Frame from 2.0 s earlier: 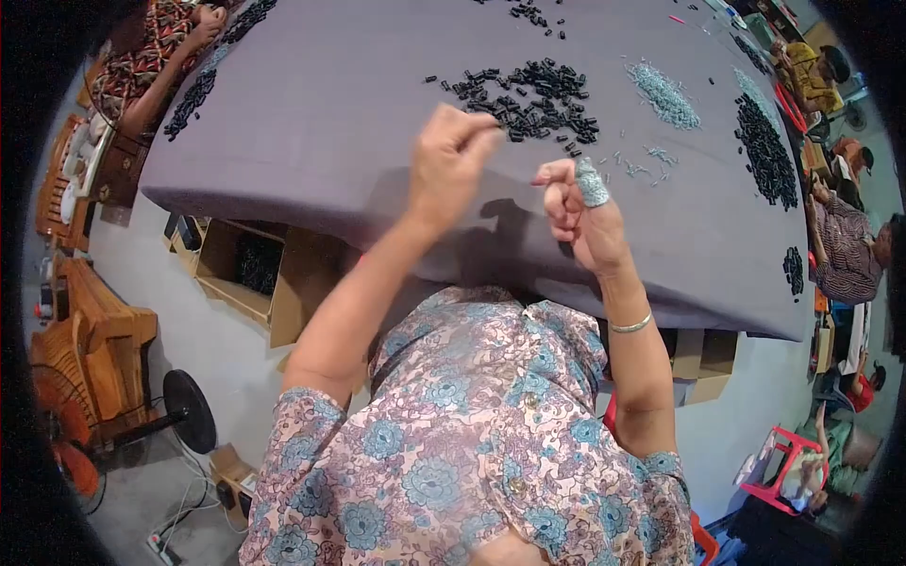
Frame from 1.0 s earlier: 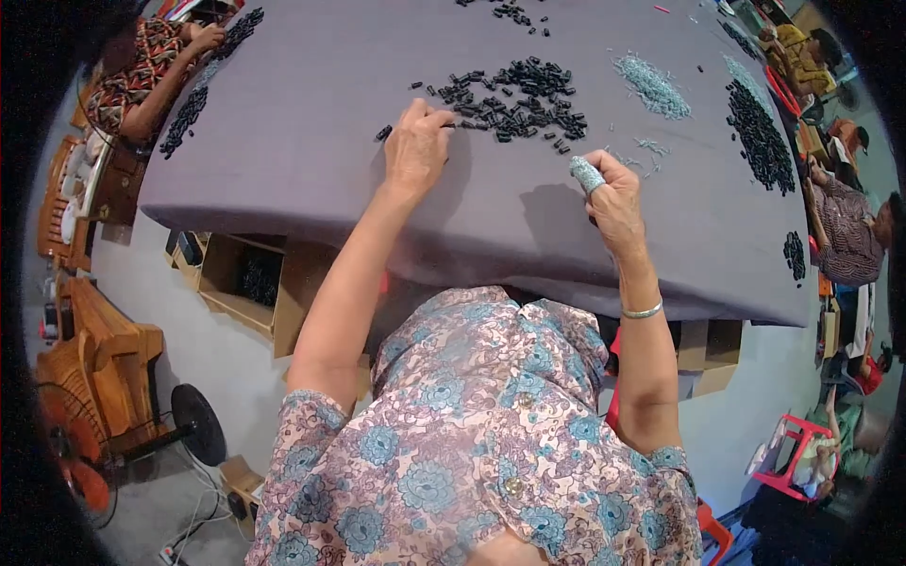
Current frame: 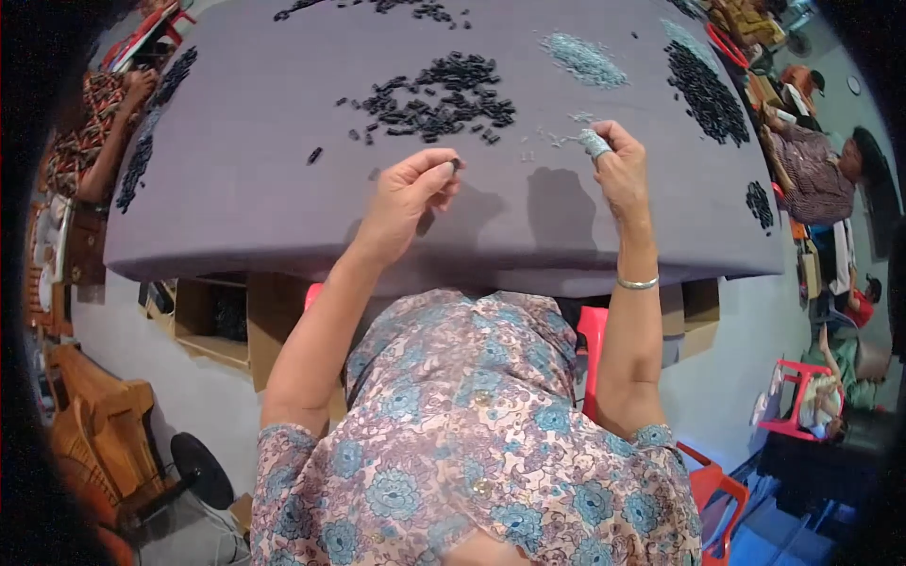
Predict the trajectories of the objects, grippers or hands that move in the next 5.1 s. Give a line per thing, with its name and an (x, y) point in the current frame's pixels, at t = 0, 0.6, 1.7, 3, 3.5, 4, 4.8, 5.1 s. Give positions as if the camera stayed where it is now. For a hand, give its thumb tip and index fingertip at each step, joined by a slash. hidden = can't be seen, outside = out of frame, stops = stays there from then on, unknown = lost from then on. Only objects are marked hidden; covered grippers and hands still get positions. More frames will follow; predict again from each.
small black plastic cylinder: (457, 164) (489, 189) (464, 171) (317, 111) (404, 141) (450, 163) stops
short black plastic cap: (374, 174) (374, 174) (374, 174) (378, 171) (419, 163) (461, 156) (462, 167) (468, 166)
left hand: (449, 166)/(463, 161) (477, 189)/(489, 191) (454, 177)/(462, 164) (325, 113)/(326, 102) (407, 147)/(410, 137) (452, 169)/(454, 158) stops
right hand: (587, 135)/(586, 135) (548, 155)/(541, 147) (475, 170)/(476, 166) (410, 176)/(383, 166) (448, 146)/(435, 134) (475, 155)/(467, 148) (479, 169)/(471, 158) (477, 161)/(469, 154)

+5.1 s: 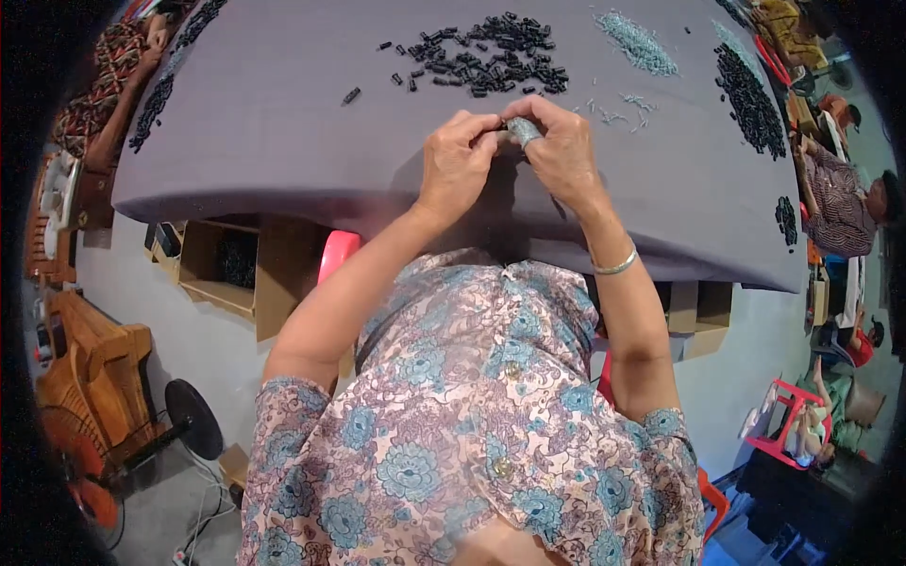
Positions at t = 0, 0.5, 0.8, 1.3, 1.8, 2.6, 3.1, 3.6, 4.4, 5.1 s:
small black plastic cylinder: (501, 126) (521, 127) (535, 138) (426, 72) (395, 81) (352, 97) stops
small black plastic cylinder: hidden hidden hidden hidden hidden hidden (488, 80) (502, 124) (499, 129) (497, 134)
left hand: (494, 135)/(500, 122) (513, 139)/(523, 121) (532, 151)/(539, 130) (421, 85)/(421, 76) (362, 84)/(361, 71) (437, 70)/(443, 67) (479, 78)/(490, 75) (489, 116)/(503, 109) (503, 141)/(518, 120) (494, 141)/(496, 133)
right hand: (521, 125)/(514, 116) (544, 110)/(519, 137) (547, 124)/(531, 143) (521, 117)/(526, 145) (565, 105)/(557, 125) (585, 118)/(585, 126) (559, 106)/(558, 110) (504, 140)/(511, 116) (513, 141)/(505, 128) (597, 110)/(594, 101)

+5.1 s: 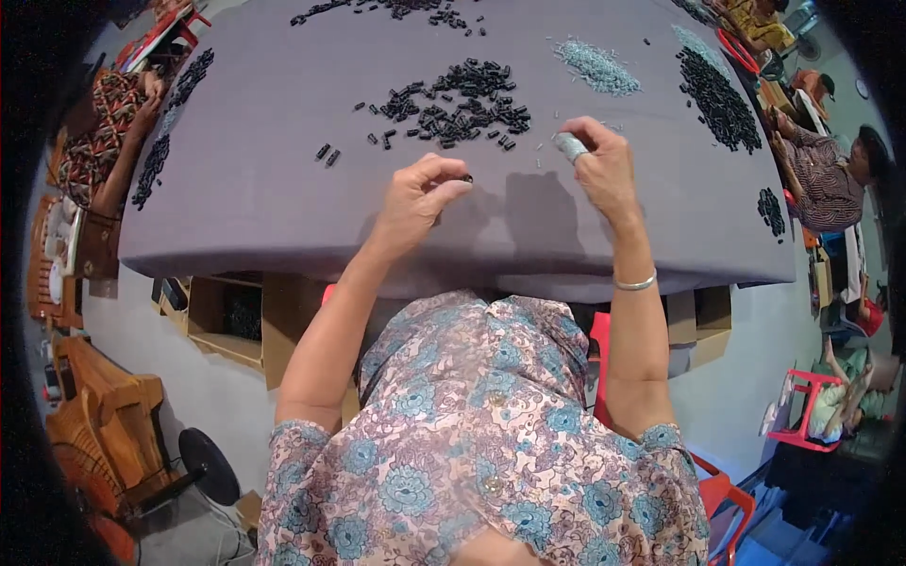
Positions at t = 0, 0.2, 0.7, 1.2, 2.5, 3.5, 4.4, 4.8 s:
short black plastic cap: hidden hidden hidden hidden (496, 134) (484, 166) (477, 172) hidden
right hand: (559, 140)/(556, 132) (548, 153)/(549, 144) (516, 162)/(522, 162) (486, 175)/(486, 170) (518, 147)/(508, 139) (491, 162)/(481, 158) (488, 174)/(478, 168) (477, 176)/(467, 170)

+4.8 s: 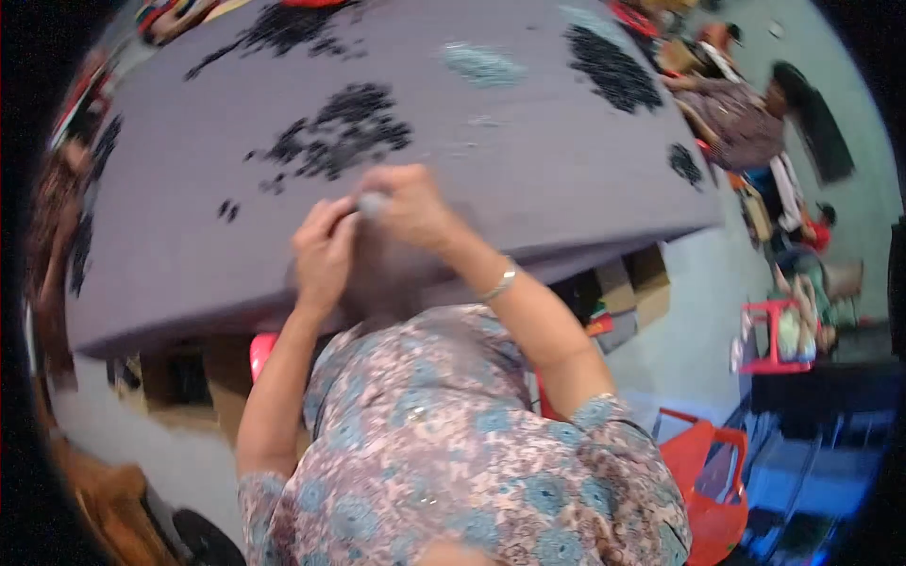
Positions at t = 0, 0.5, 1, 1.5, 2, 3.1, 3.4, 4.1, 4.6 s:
small black plastic cylinder: hidden hidden hidden (326, 175) (244, 194) stops
small black plastic cylinder: hidden hidden hidden hidden hidden hidden (290, 172) (360, 193) (364, 193)
left hand: (354, 216)/(357, 205) (350, 204)/(358, 193) (356, 213)/(361, 203) (324, 190)/(326, 178) (240, 197)/(238, 191) (277, 188)/(276, 180) (290, 187)/(288, 177) (360, 205)/(357, 183) (358, 205)/(360, 188)
right hand: (373, 198)/(363, 193) (366, 185)/(360, 191) (357, 184)/(375, 218) (369, 199)/(376, 220) (456, 139)/(453, 137) (336, 150)/(328, 146) (341, 157)/(342, 149) (369, 181)/(365, 184) (378, 174)/(370, 180)

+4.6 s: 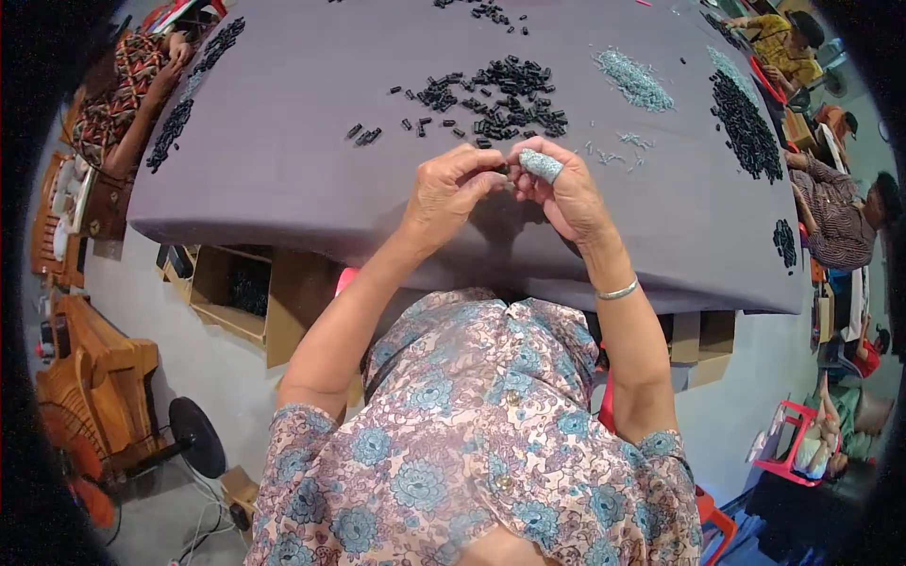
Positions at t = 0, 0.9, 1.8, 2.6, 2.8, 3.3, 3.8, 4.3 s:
small black plastic cylinder: (505, 168) (497, 168) (509, 181) (505, 173) (505, 174) (490, 160) (457, 138) (463, 142)
left hand: (497, 178)/(503, 163) (497, 175)/(496, 157) (506, 189)/(509, 179) (500, 183)/(505, 170) (499, 184)/(504, 172) (487, 170)/(490, 162) (456, 147)/(454, 137) (463, 151)/(460, 141)
right hand: (526, 154)/(516, 158) (510, 175)/(511, 168) (591, 148)/(585, 138) (521, 172)/(517, 160) (521, 175)/(515, 162) (528, 161)/(524, 159) (497, 146)/(486, 136) (506, 148)/(494, 134)

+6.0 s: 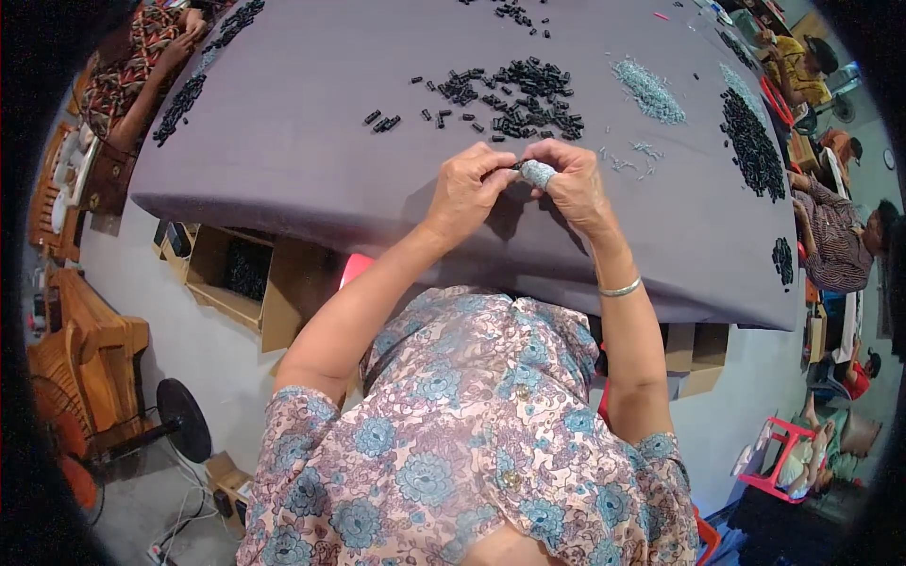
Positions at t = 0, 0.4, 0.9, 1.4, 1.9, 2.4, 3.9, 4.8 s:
small black plastic cylinder: (517, 166) (517, 159) (538, 175) (453, 118) (386, 114) (395, 125) stops
small black plastic cylinder: hidden hidden hidden hidden hidden hidden (495, 107) (505, 133)
left hand: (510, 174)/(512, 160) (510, 169)/(512, 160) (534, 185)/(543, 163) (448, 129)/(449, 120) (386, 118)/(382, 105) (486, 106)/(493, 99) (488, 108)/(494, 99) (501, 139)/(504, 130)
right hand: (526, 166)/(522, 162) (534, 159)/(524, 151) (551, 158)/(536, 180) (546, 144)/(541, 171) (550, 148)/(558, 169) (551, 147)/(558, 165) (543, 150)/(545, 156) (558, 147)/(555, 146)

